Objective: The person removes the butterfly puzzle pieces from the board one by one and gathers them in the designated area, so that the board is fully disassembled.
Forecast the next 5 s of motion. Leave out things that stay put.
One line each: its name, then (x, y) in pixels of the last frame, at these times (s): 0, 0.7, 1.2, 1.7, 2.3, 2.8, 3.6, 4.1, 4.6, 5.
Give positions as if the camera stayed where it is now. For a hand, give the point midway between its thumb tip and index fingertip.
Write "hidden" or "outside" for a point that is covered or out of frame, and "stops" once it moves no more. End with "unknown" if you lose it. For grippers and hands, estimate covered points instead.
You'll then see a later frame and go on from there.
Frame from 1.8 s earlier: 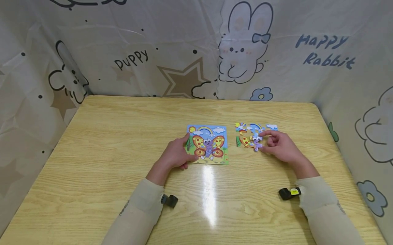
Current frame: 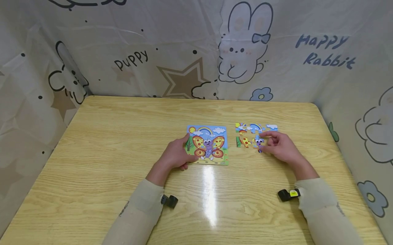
right hand: (257, 141) (247, 140) (239, 140) (231, 142) (222, 144) stops

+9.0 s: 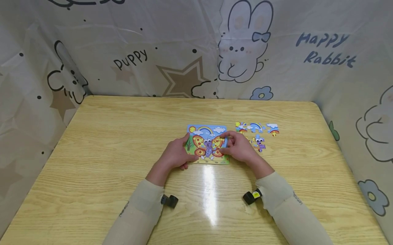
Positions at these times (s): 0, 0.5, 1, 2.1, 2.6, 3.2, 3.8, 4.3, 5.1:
yellow spotted wing puzzle piece: (217, 143) (217, 142) (217, 142) (217, 142) (221, 142) (229, 142) (243, 137) (255, 136) (268, 137)
right hand: (218, 144) (219, 143) (218, 143) (219, 143) (223, 143) (231, 142) (245, 139) (256, 138) (269, 138)

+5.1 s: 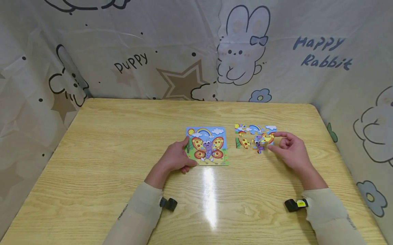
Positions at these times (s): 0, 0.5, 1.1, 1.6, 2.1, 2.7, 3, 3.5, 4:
yellow spotted wing puzzle piece: (267, 139) (273, 140) (276, 143) stops
right hand: (268, 140) (273, 141) (277, 143) (276, 144) (276, 145) (274, 145) (270, 144) (262, 145) (253, 145)

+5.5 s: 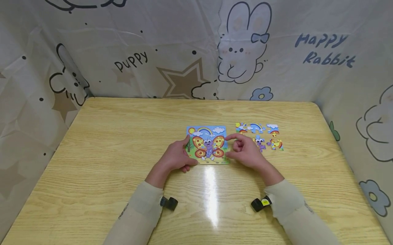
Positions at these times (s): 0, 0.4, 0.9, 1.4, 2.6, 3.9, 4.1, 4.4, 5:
right hand: (224, 146) (215, 148) (214, 150) (213, 150) (213, 150) (210, 148) (208, 148) (204, 147) (199, 148)

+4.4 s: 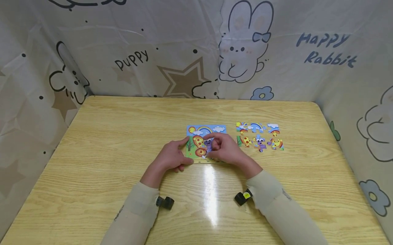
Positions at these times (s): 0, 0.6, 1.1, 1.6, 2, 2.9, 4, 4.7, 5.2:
right hand: (205, 147) (199, 147) (199, 149) (198, 150) (199, 150) stops

